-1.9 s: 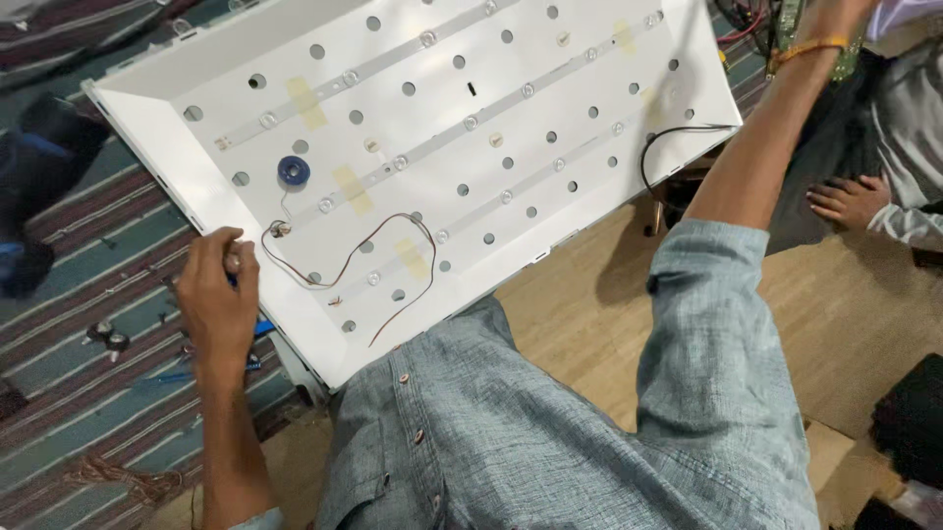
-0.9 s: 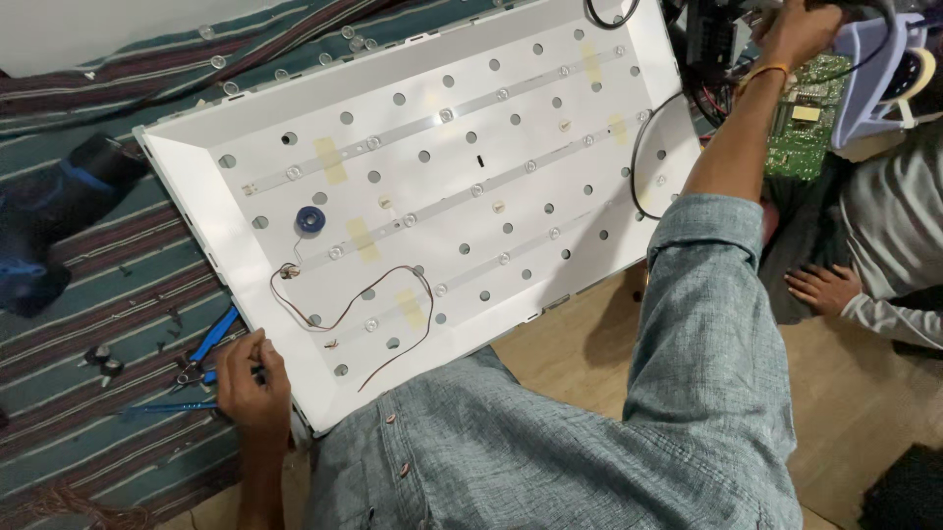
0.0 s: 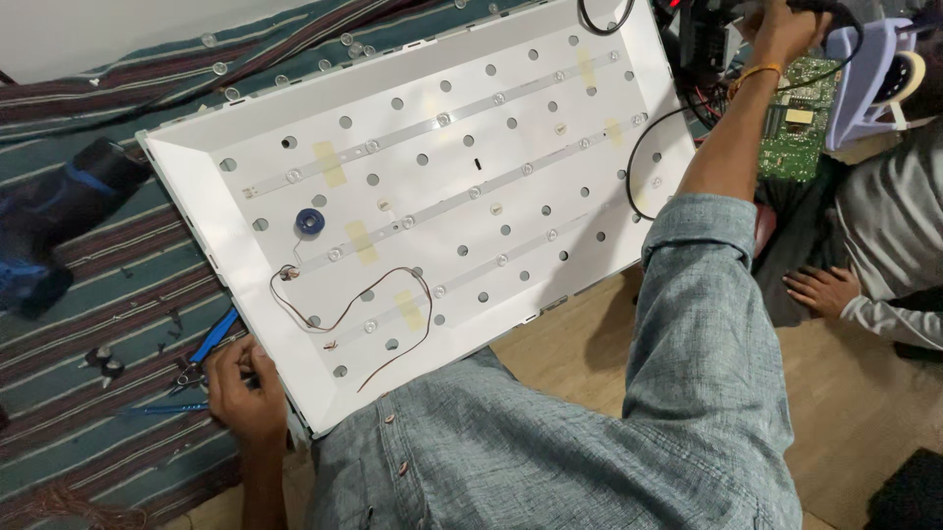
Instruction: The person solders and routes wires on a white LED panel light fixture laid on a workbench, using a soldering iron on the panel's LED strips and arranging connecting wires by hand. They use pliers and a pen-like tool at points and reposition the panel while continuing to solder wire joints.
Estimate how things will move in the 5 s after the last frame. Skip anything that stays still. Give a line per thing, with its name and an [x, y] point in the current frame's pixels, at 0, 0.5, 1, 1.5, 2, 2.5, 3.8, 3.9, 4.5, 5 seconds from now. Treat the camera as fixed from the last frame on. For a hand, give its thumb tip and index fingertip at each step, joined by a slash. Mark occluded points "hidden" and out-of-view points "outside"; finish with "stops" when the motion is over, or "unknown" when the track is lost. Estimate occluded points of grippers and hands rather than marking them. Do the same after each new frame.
thin red and black wire: [374, 283] [374, 283] [371, 293] [379, 285] [381, 280] [364, 309] [376, 298] [377, 296] [378, 294] [382, 289]
white LED backlight panel: [438, 202] [469, 204] [470, 207] [473, 208] [475, 205] [472, 208] [471, 206] [471, 207] [476, 201] [477, 202]
left hand: [258, 348]/[247, 339] [270, 332]/[254, 321] [276, 296]/[254, 288] [273, 274]/[246, 275] [266, 265]/[244, 274] [290, 269]/[286, 259] [279, 265]/[266, 254] [279, 266]/[266, 256] [284, 256]/[272, 250] [274, 260]/[265, 255]

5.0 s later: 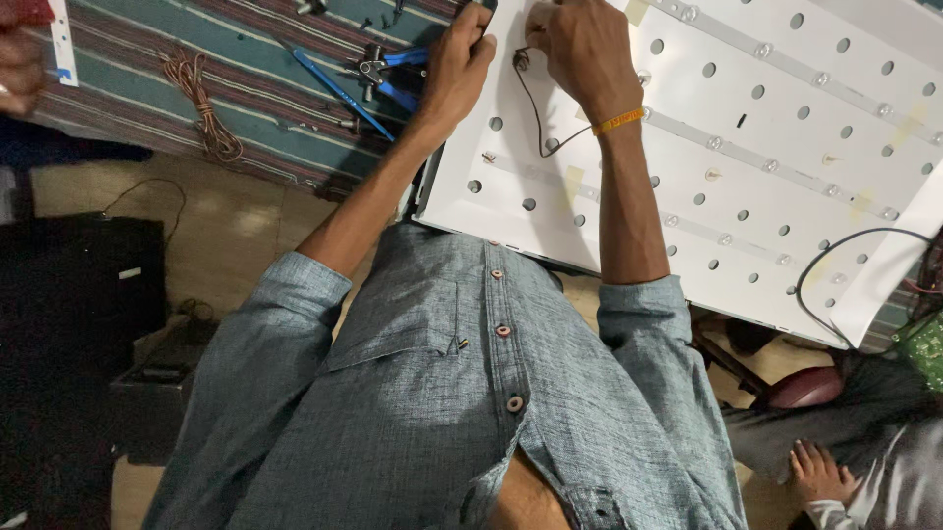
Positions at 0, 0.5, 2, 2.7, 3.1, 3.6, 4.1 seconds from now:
thin red and black wire: [560, 144] [560, 147] [607, 128] [543, 138] [537, 124] [312, 62] [257, 92]
left hand: [491, 37]/[489, 26] [486, 39]/[485, 24] [490, 56]/[492, 45] [443, 60]/[438, 41] [288, 69]/[273, 53] [92, 82]/[37, 65] [55, 133]/[36, 116]
right hand: [541, 38]/[545, 33] [532, 33]/[538, 29] [526, 57]/[524, 54] [552, 72]/[553, 46] [591, 88]/[614, 82] [534, 77]/[550, 86] [537, 53]/[539, 33]

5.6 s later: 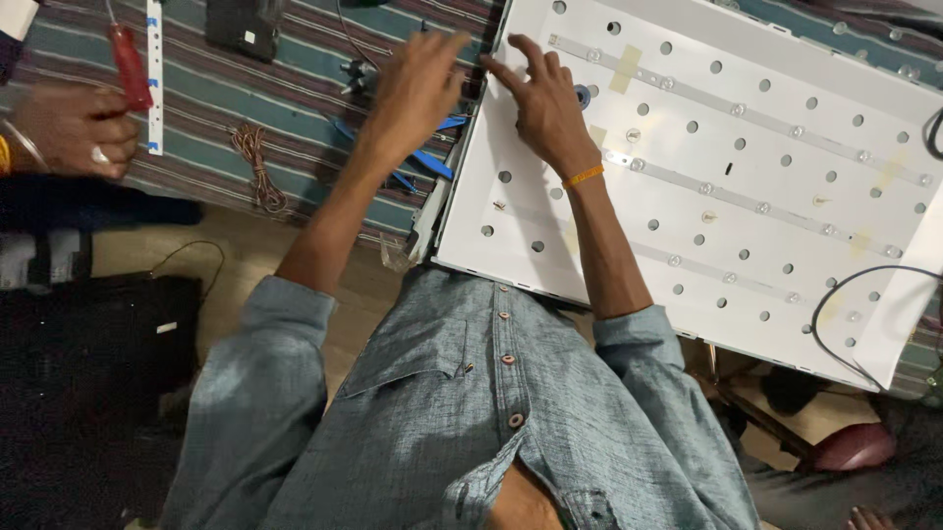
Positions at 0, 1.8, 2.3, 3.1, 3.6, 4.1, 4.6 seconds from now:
thin red and black wire: [354, 37] hidden hidden [362, 86] stops
right hand: [530, 95]/[489, 64] [520, 152]/[504, 121] [541, 76]/[534, 39] [544, 69]/[541, 45] [542, 68]/[540, 39] [605, 102]/[602, 77] [597, 192]/[594, 168]

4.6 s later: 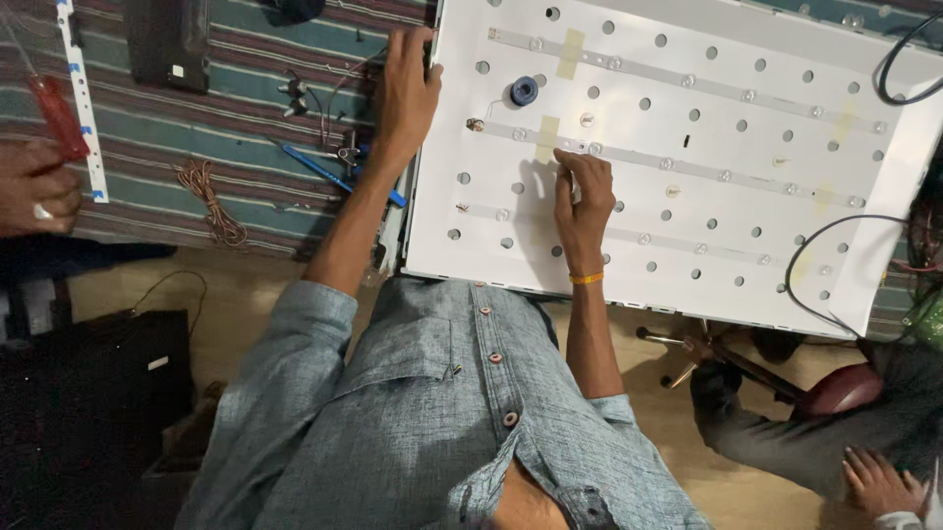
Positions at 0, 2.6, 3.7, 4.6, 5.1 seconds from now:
blue pen-like craft knife: [318, 168] [558, 157] [513, 28] [503, 10] hidden
left hand: [440, 66]/[432, 34] [482, 15]/[466, 1] [472, 20]/[466, 8] [476, 12]/[456, 26] unknown
right hand: [566, 175]/[560, 153] [570, 181]/[577, 166] [541, 69]/[545, 56] [527, 23]/[536, 16] unknown

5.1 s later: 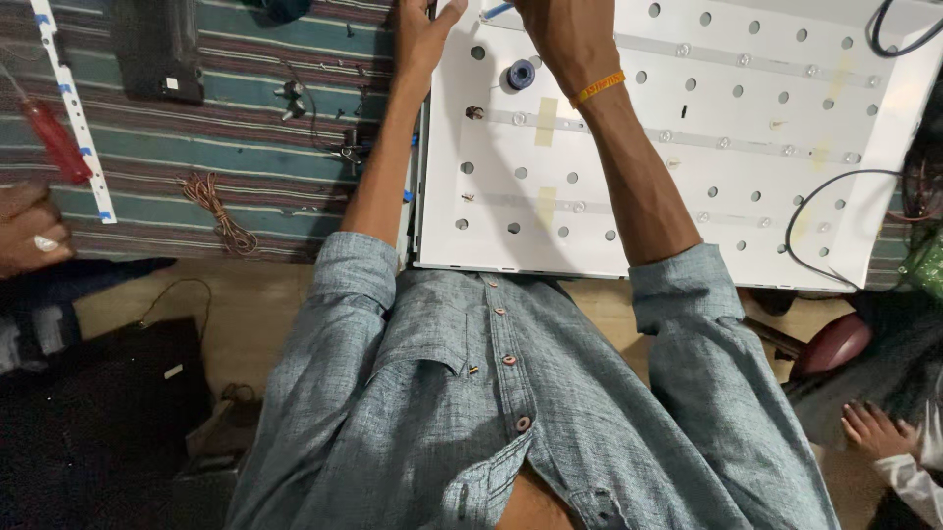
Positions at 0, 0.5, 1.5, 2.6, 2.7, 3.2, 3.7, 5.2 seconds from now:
blue pen-like craft knife: hidden hidden [506, 34] [422, 110] [420, 106] [513, 102] [590, 84] [598, 106]
small clear plastic piece: hidden hidden hidden hidden outside [564, 57] [641, 82] [620, 105]

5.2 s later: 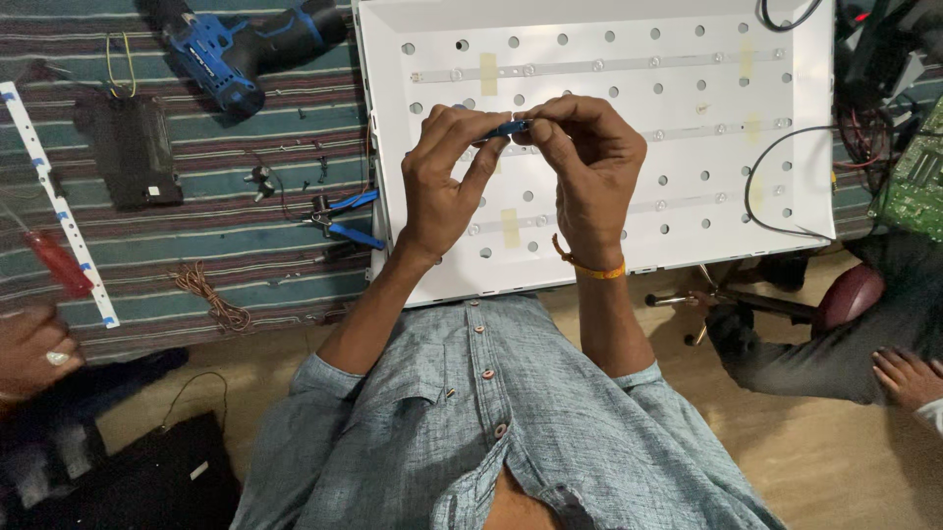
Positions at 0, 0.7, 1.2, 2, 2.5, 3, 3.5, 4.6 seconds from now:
blue pen-like craft knife: [505, 131] [505, 119] [486, 119] [477, 123] [476, 121] [465, 112] [455, 103] [506, 140]
small clear plastic piece: [523, 127] [523, 102] hidden hidden hidden hidden hidden hidden
left hand: [504, 140]/[506, 118] [505, 135]/[506, 124] [472, 101]/[489, 83] [463, 91]/[484, 88] [460, 91]/[485, 88] [426, 79]/[471, 85] [426, 88]/[459, 81] [492, 124]/[511, 126]
right hand: [543, 124]/[545, 111] [532, 112]/[531, 85] [479, 150]/[474, 130] [489, 142]/[477, 152] [491, 140]/[470, 156] [477, 146]/[480, 147] [468, 143]/[472, 141] [513, 171]/[512, 167]

